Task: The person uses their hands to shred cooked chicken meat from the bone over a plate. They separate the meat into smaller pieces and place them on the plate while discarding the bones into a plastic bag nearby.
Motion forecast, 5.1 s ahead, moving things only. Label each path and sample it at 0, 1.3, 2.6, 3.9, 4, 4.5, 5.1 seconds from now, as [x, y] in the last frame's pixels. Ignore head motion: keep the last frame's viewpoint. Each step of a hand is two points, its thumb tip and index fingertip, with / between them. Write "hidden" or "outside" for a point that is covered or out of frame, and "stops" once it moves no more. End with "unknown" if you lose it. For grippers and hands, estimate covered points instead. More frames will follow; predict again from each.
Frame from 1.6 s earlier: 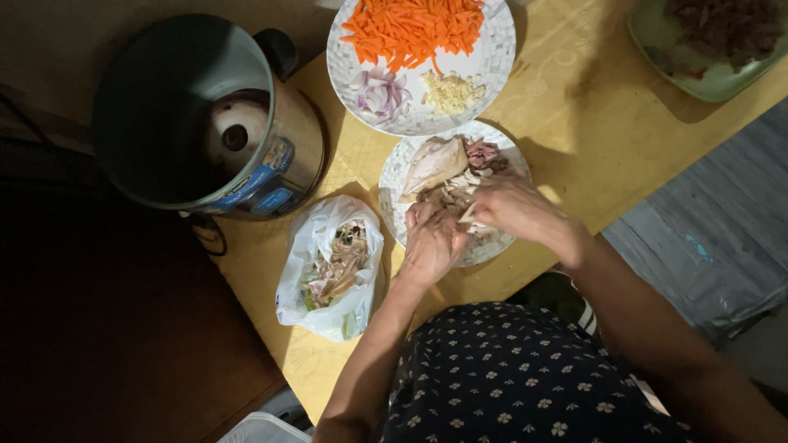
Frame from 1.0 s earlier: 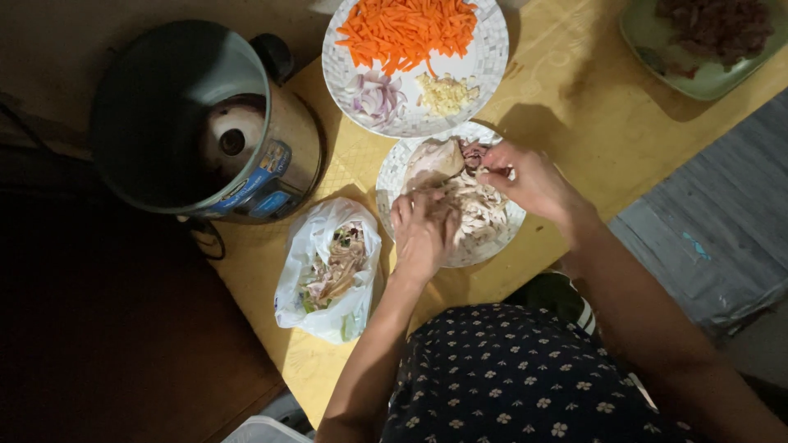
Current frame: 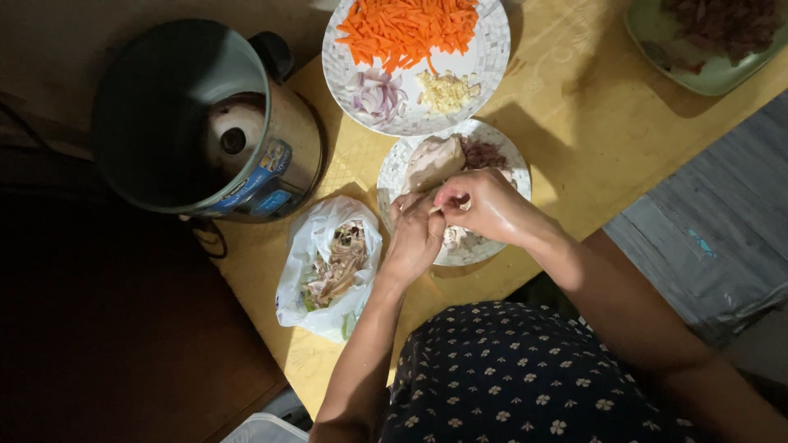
tapered white chicken strip: hidden hidden hidden [439, 180] [442, 181] [419, 190] [456, 175]
left hand: [439, 211]/[448, 215] [419, 253]/[402, 216] [433, 252]/[440, 230] [448, 200]/[438, 193] [450, 201]/[441, 193] [437, 201]/[430, 199] [468, 185]/[464, 181]
right hand: [447, 215]/[441, 208] [457, 212]/[462, 213] [444, 215]/[437, 197] [459, 203]/[460, 187] [463, 204]/[462, 189] [484, 172]/[483, 160] [459, 177]/[450, 164]

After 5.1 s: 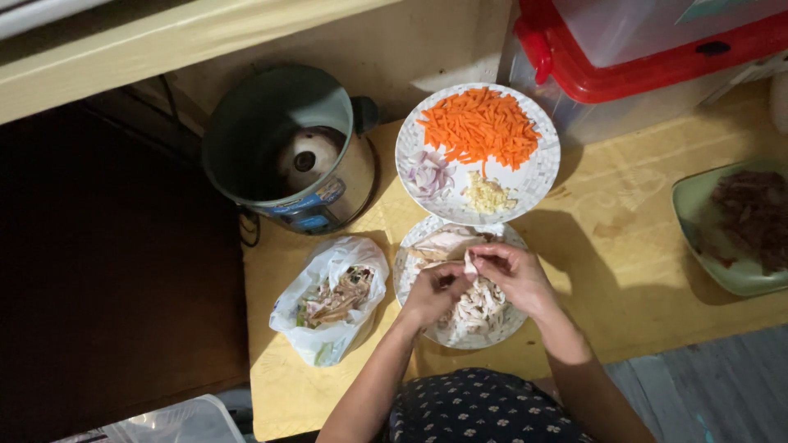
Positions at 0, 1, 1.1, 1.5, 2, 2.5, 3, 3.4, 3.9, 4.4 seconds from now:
small white chicken piece: hidden hidden hidden hidden [458, 262] [463, 270] [480, 266] [467, 268] [473, 258] [462, 271]
left hand: [477, 276]/[475, 272] [436, 284]/[437, 278] [431, 280]/[433, 276] [443, 283]/[435, 261] [464, 282]/[453, 274] [468, 286]/[459, 288] [463, 287]/[459, 274] [466, 287]/[466, 276] [453, 287]/[449, 276] [463, 278]/[459, 279]
right hand: [473, 266]/[470, 252] [497, 271]/[499, 263] [493, 272]/[492, 270] [475, 286]/[469, 270] [477, 279]/[473, 271] [471, 287]/[475, 278] [488, 279]/[490, 275] [478, 280]/[478, 279] [484, 272]/[485, 274] [475, 291]/[470, 280]

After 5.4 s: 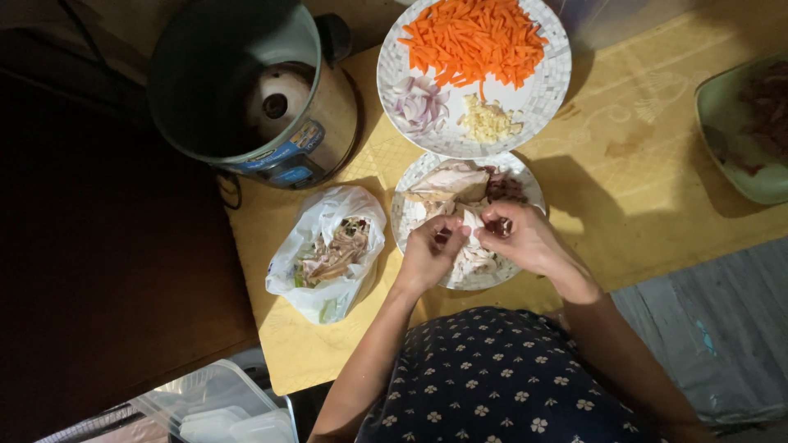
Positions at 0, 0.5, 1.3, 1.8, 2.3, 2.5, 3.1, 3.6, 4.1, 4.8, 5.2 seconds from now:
small white chicken piece: [472, 221] [504, 201] hidden hidden hidden hidden hidden hidden hidden hidden hidden
stringy chicken strip: hidden hidden hidden hidden [453, 225] [457, 230] [475, 213] [482, 212] [470, 210] [472, 213] [497, 194]
left hand: [472, 230]/[467, 229] [435, 247]/[432, 246] [424, 260]/[426, 250] [445, 239]/[427, 242] [460, 232]/[449, 226] [466, 239]/[455, 229] [439, 237]/[436, 227] [461, 233]/[456, 225] [448, 222]/[447, 218] [461, 219]/[462, 218] [430, 215]/[427, 217]
right hand: [479, 239]/[485, 227] [501, 230]/[507, 226] [457, 246]/[454, 242] [461, 242]/[464, 239] [461, 246]/[467, 231] [462, 244]/[471, 235] [488, 222]/[489, 212] [490, 209]/[488, 199] [486, 206]/[484, 194] [478, 209]/[478, 196] [498, 196]/[495, 179]

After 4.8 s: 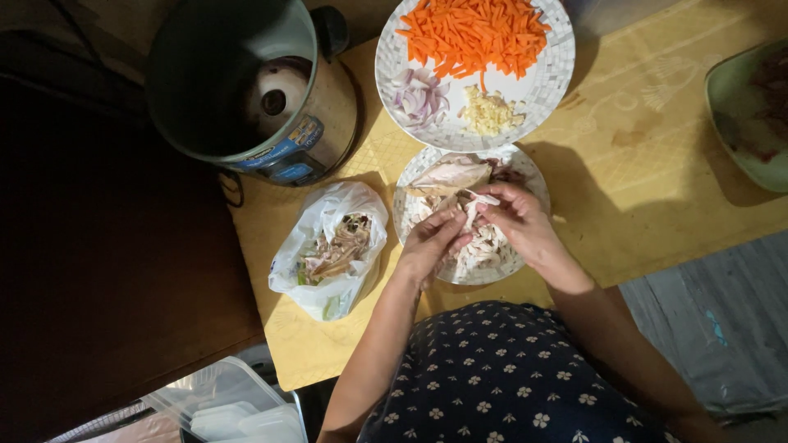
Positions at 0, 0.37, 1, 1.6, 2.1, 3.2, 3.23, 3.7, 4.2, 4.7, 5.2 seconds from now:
large cooked chicken piece: [453, 176] [453, 176] [453, 176] [453, 176] [453, 176] [459, 181] [459, 184] [472, 210] [468, 212] [457, 194] [448, 195]
stringy chicken strip: [475, 207] [500, 187] hidden hidden hidden hidden hidden hidden hidden hidden hidden
left hand: [464, 214]/[465, 212] [433, 210]/[429, 212] [445, 234]/[444, 222] [466, 240]/[467, 236] [448, 243]/[442, 243] [443, 211]/[440, 195] [441, 211]/[443, 198] [471, 237]/[456, 196] [466, 218]/[464, 199] [428, 205]/[428, 186] [421, 199]/[421, 182]
right hand: [481, 203]/[481, 190] [502, 189]/[498, 173] [470, 222]/[478, 211] [468, 239]/[468, 224] [496, 217]/[494, 207] [498, 210]/[494, 191] [492, 210]/[490, 188] [480, 214]/[481, 189] [483, 220]/[479, 201] [490, 221]/[496, 188] [486, 222]/[496, 193]

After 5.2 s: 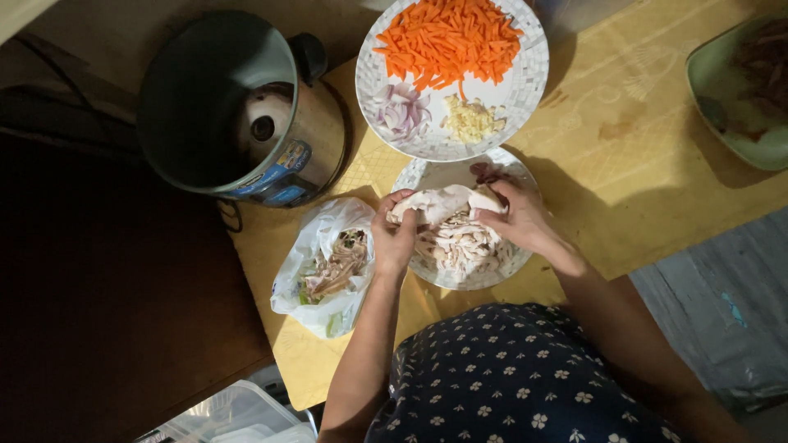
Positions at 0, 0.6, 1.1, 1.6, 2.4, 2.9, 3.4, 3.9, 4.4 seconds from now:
large cooked chicken piece: [438, 203] [425, 192] [434, 180] stops
pale chicken meat chunk: hidden [514, 190] [462, 200] [464, 212] [445, 222] [437, 212] [451, 216] [447, 221] [439, 215]
left hand: [412, 209]/[411, 192] [406, 200]/[393, 191] [468, 221]/[454, 198] [462, 236]/[460, 217] [467, 232]/[450, 222] [446, 225]/[441, 213] [461, 227]/[461, 219] [456, 238]/[443, 219] [447, 231]/[435, 214]
right hand: [479, 225]/[487, 196] [507, 207]/[518, 191] [478, 215]/[476, 188] [478, 222]/[482, 208] [480, 226]/[476, 215] [456, 231]/[453, 216] [472, 231]/[472, 215] [484, 214]/[484, 202] [478, 214]/[462, 201]

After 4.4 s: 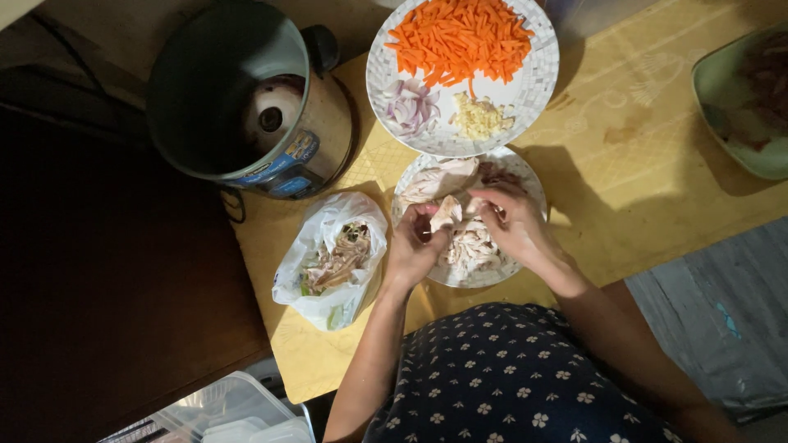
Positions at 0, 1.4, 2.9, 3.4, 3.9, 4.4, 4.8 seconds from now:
pale chicken meat chunk: [446, 214] [460, 227] [476, 207] [472, 207] hidden hidden hidden
left hand: [454, 230]/[442, 214] [458, 237]/[458, 223] [468, 220]/[464, 214] [467, 229]/[459, 230] [443, 244]/[440, 239] [459, 229]/[442, 223] [453, 227]/[455, 234]
right hand: [484, 215]/[469, 202] [476, 222]/[486, 224] [488, 222]/[480, 211] [489, 218]/[491, 206] [494, 214]/[490, 201] [488, 224]/[481, 216] [464, 246]/[459, 213]

